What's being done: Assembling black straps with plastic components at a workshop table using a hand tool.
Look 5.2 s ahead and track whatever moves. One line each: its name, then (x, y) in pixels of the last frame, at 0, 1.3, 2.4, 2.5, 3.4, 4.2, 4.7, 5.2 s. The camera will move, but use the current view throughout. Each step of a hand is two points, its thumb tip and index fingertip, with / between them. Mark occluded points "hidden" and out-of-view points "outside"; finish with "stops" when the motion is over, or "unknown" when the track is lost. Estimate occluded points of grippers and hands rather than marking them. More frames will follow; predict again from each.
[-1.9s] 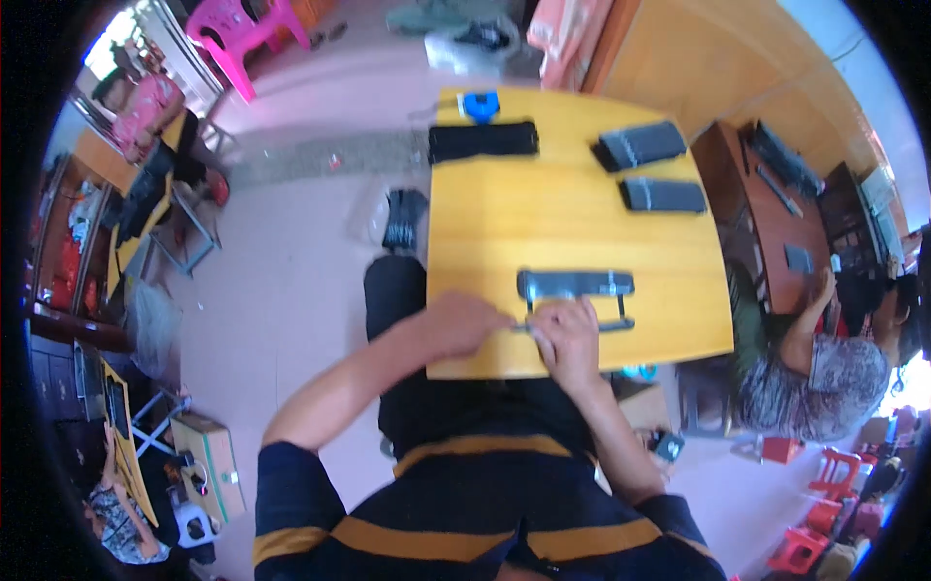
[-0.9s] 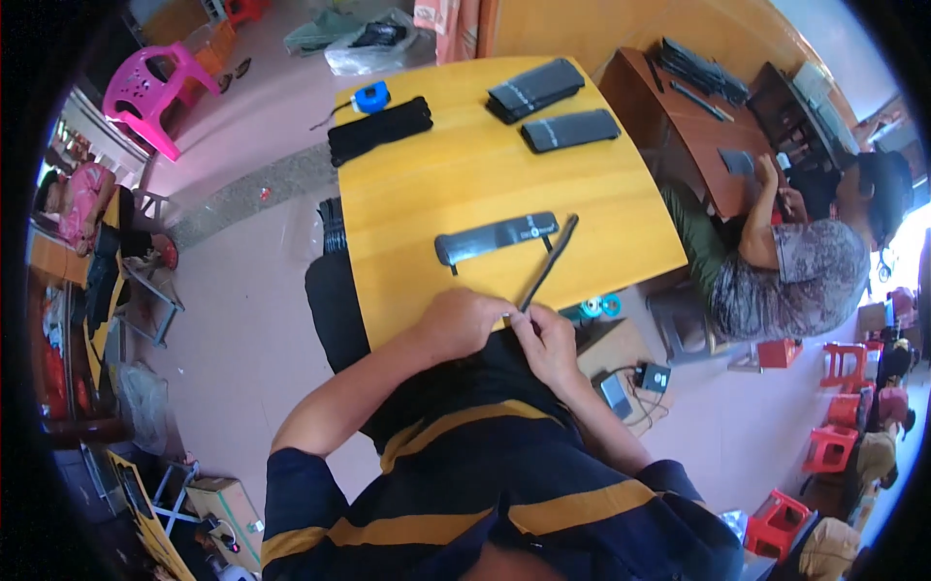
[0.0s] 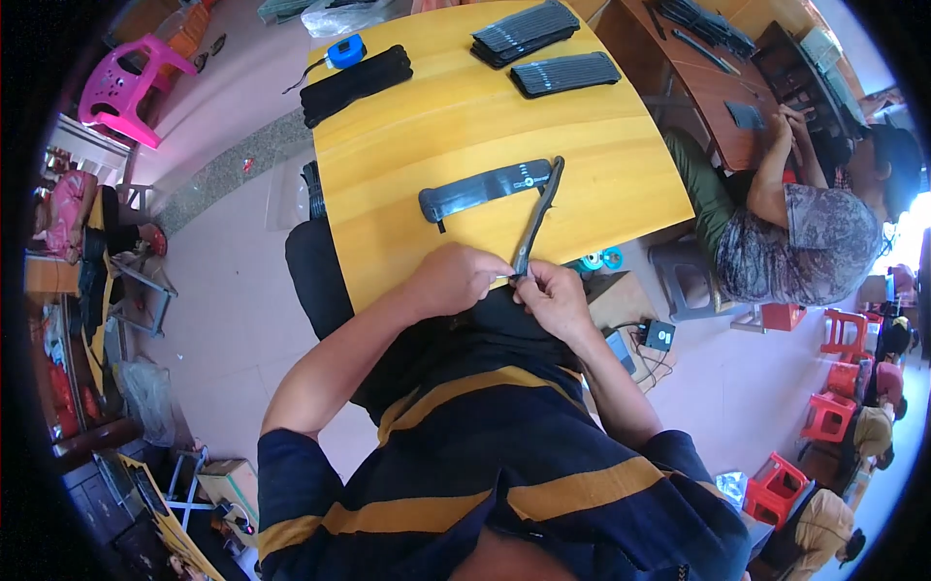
thin stack of black straps: (540, 216) (547, 213) (542, 229) (537, 231) (517, 224) (358, 122) (318, 192) (320, 195)
black strap with buckle: hidden hidden (458, 114) (463, 114) (464, 123) (464, 123) (479, 117) (474, 116)
yellow-handled pick tool: hidden hidden (355, 185) (356, 188) hidden (338, 257) (314, 312) (318, 311)
left hand: (494, 277)/(507, 278) (507, 270)/(526, 255) (408, 157)/(428, 135) (412, 167)/(432, 144) (510, 251)/(505, 272) (321, 166)/(339, 204) (292, 240)/(311, 264) (300, 240)/(315, 267)
right hand: (520, 281)/(516, 286) (531, 264)/(524, 282) (531, 304)/(522, 322) (525, 301)/(515, 319) (504, 294)/(501, 307) (513, 167)/(515, 149) (436, 159)/(444, 140) (446, 137)/(437, 129)

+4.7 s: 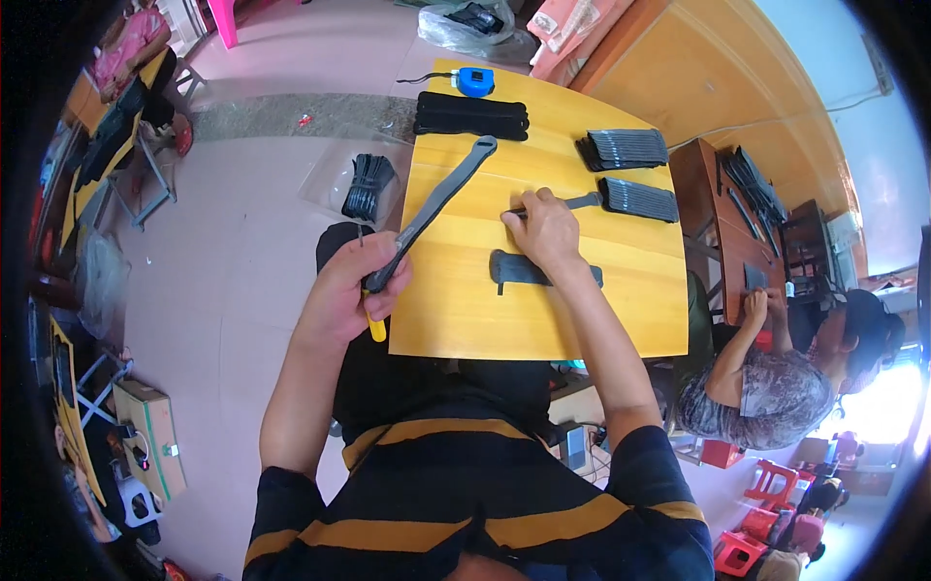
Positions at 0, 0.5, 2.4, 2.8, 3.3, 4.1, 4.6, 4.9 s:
thin stack of black straps: (432, 209) (429, 211) (490, 278) (469, 272) (480, 290) (535, 350) (560, 332) (559, 329)
black strap with buckle: (561, 205) (557, 202) (517, 163) (511, 165) (527, 173) stops
yellow-handled pick tool: (374, 317) (373, 316) (418, 353) (405, 352) (410, 353) (491, 346) (488, 345) (474, 327)
left hand: (385, 238)/(389, 270) (388, 242)/(388, 274) (461, 296)/(450, 329) (441, 292)/(434, 326) (459, 299)/(448, 330) (509, 347)/(513, 342) (505, 346)/(506, 333) (470, 338)/(474, 324)
right hand: (507, 222)/(520, 208) (523, 207)/(519, 196) (519, 186)/(528, 161) (514, 189)/(521, 170) (515, 258)/(512, 231) (520, 354)/(532, 334) (532, 342)/(535, 331) (525, 340)/(525, 330)

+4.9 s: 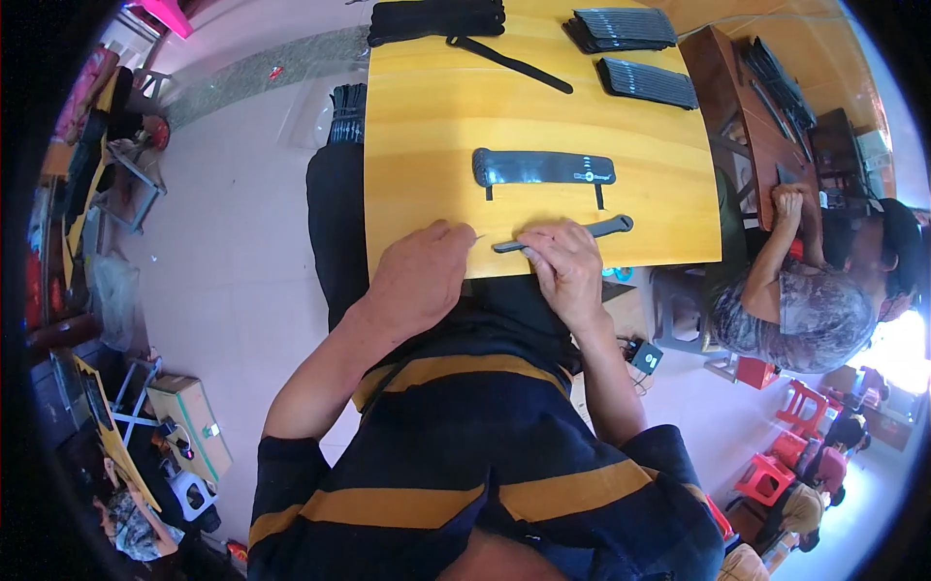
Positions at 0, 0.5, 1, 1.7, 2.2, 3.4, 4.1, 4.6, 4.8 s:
left hand: (462, 255)/(465, 238) (467, 255)/(466, 246) (475, 255)/(472, 249) (475, 255)/(471, 252) (480, 256)/(480, 252) (475, 263)/(480, 256) (476, 245)/(471, 246) (485, 244)/(477, 242) (481, 243)/(476, 240)
right hand: (529, 250)/(527, 238) (524, 246)/(522, 237) (523, 246)/(521, 236) (516, 249)/(514, 240) (515, 249)/(516, 240) (510, 253)/(518, 248) (525, 244)/(536, 240) stops

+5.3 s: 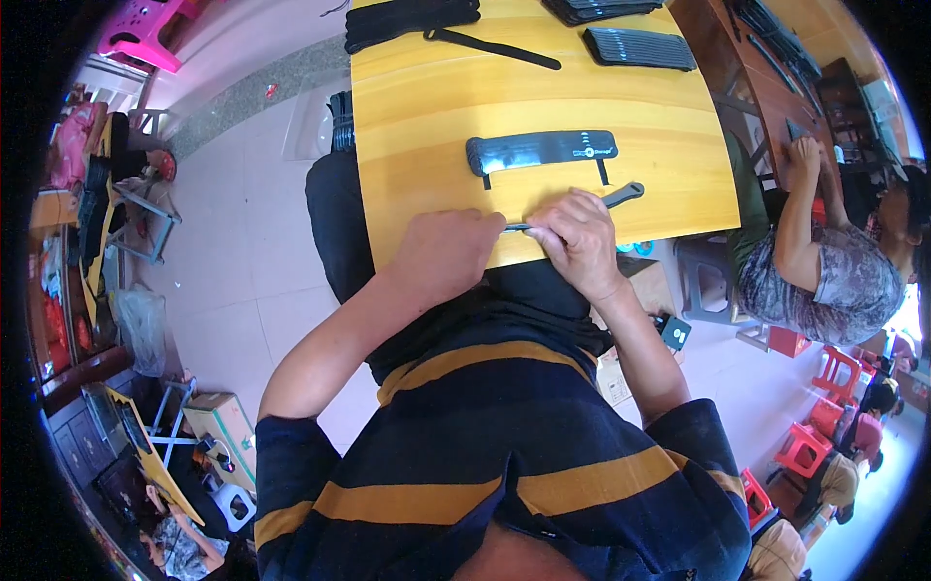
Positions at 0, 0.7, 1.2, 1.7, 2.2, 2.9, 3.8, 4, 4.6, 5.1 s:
thin stack of black straps: (579, 211) (578, 210) (579, 207) (578, 208) (578, 204) (612, 213) (608, 216) (611, 211) (594, 211) (567, 200)
left hand: (488, 237)/(483, 236) (491, 233)/(485, 229) (491, 238)/(512, 217) (482, 248)/(496, 225) (495, 237)/(506, 226) (532, 255)/(544, 255) (549, 261)/(549, 244) (550, 257)/(545, 249) (549, 279)/(517, 244) (548, 296)/(539, 280)
right hand: (531, 230)/(538, 224) (529, 230)/(538, 224) (529, 227)/(539, 223) (528, 228)/(540, 224) (548, 226)/(567, 228) (546, 261)/(558, 271) (557, 255)/(546, 255) (555, 259)/(545, 257) (538, 277)/(529, 278) (557, 283)/(525, 285)

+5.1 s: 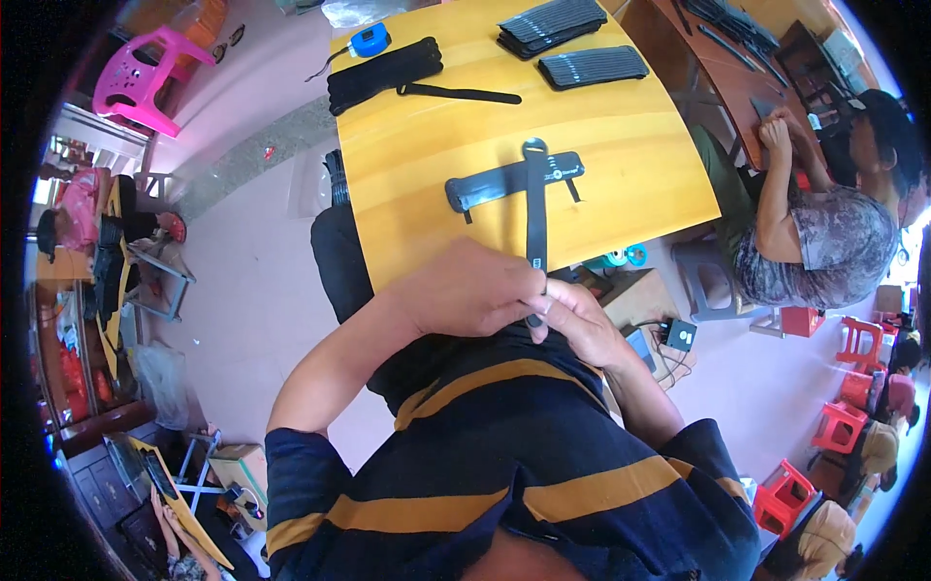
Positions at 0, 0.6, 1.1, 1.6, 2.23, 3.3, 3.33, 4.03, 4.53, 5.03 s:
thin stack of black straps: (537, 221) (508, 314) (499, 278) (529, 265) (557, 252) (575, 241) (575, 240) (566, 243) stops
black strap with buckle: hidden (245, 83) (661, 69) (622, 122) stops
left hand: (532, 310)/(522, 296) (203, 91)/(214, 108) (640, 41)/(613, 59) (584, 97)/(573, 109) (552, 149)/(546, 141) (512, 272)/(510, 262) (511, 271)/(508, 263) (488, 273)/(486, 268) (488, 272)/(485, 268) (485, 265)/(481, 264)
right hand: (539, 297)/(513, 304) (558, 372)/(568, 377) (541, 349)/(550, 361) (562, 334)/(563, 348) (569, 311)/(567, 329) (544, 266)/(550, 245) (540, 262)/(543, 243) (532, 260)/(530, 249) (527, 257)/(525, 247) (523, 255)/(521, 246)

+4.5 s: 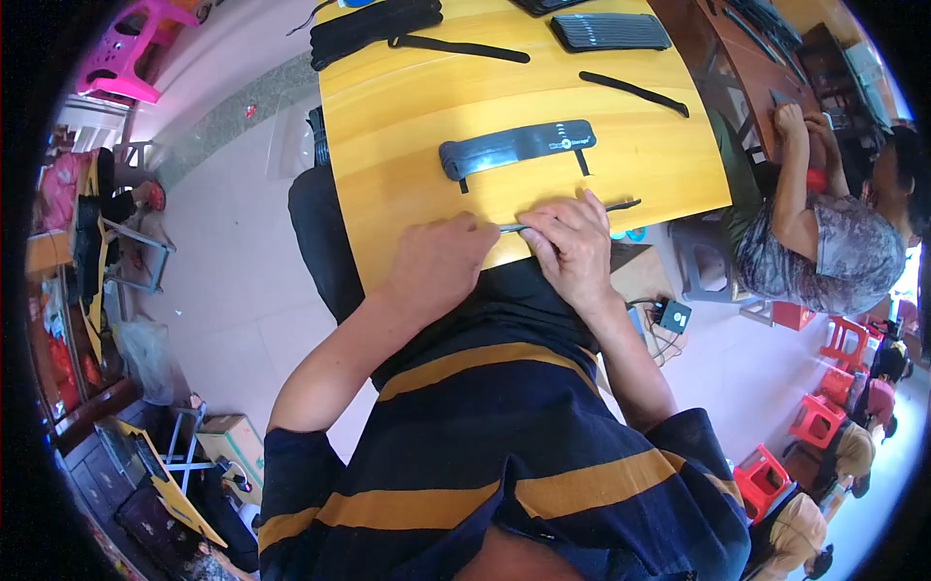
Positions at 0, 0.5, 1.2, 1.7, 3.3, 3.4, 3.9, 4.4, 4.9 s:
thin stack of black straps: (570, 216) (571, 216) (579, 215) (573, 219) (572, 218) (570, 216) (571, 215) (593, 198) (600, 198)
left hand: (484, 246)/(480, 242) (480, 239)/(477, 237) (479, 235)/(479, 228) (437, 230)/(446, 222) (466, 234)/(494, 227) (469, 235)/(497, 229) (471, 241)/(496, 229) (498, 252)/(518, 243) (515, 257)/(531, 258)
right hand: (528, 231)/(526, 220) (523, 229)/(521, 219) (516, 227)/(513, 221) (520, 226)/(518, 218) (520, 227)/(520, 218) (518, 228)/(519, 219) (518, 226)/(521, 219) (530, 242)/(532, 255) (545, 247)/(537, 254)

